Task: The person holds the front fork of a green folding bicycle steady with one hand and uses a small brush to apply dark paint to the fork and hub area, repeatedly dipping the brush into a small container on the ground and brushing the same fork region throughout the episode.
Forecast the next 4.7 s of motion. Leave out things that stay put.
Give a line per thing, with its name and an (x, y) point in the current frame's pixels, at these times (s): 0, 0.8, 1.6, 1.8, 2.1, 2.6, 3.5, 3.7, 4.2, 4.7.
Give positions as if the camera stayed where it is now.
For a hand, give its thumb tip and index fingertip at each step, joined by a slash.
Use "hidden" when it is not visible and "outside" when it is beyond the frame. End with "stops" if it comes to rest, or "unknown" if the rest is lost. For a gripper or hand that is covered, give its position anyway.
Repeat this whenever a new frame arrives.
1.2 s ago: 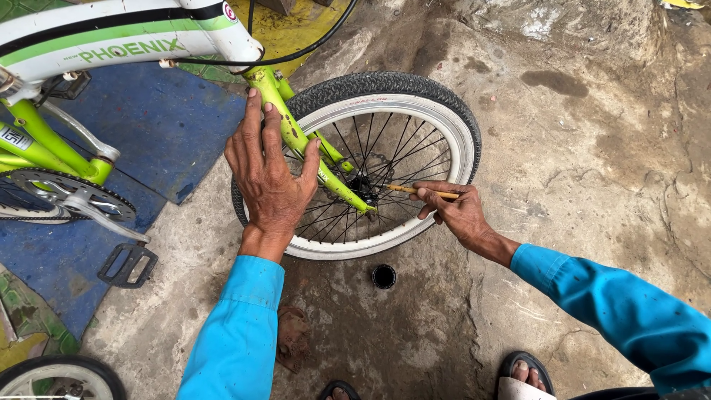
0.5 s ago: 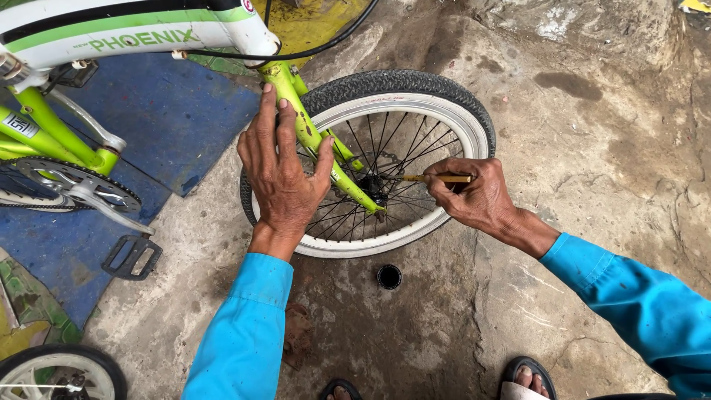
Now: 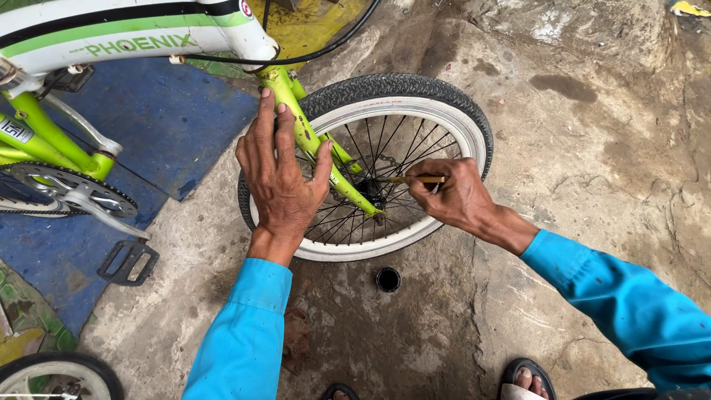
small wooden-handled paintbrush: (416, 180) (409, 176) (412, 174) (416, 180) (397, 182) (379, 186) (377, 184) (377, 179) (382, 177) (450, 179)
right hand: (418, 177)/(409, 178) (407, 177)/(402, 178) (410, 179)/(401, 177) (421, 178)/(413, 180) (401, 183)/(394, 182) (380, 185)/(375, 188) (389, 186)/(379, 190) (387, 182)/(381, 190) (392, 178)/(378, 184) (456, 180)/(445, 179)

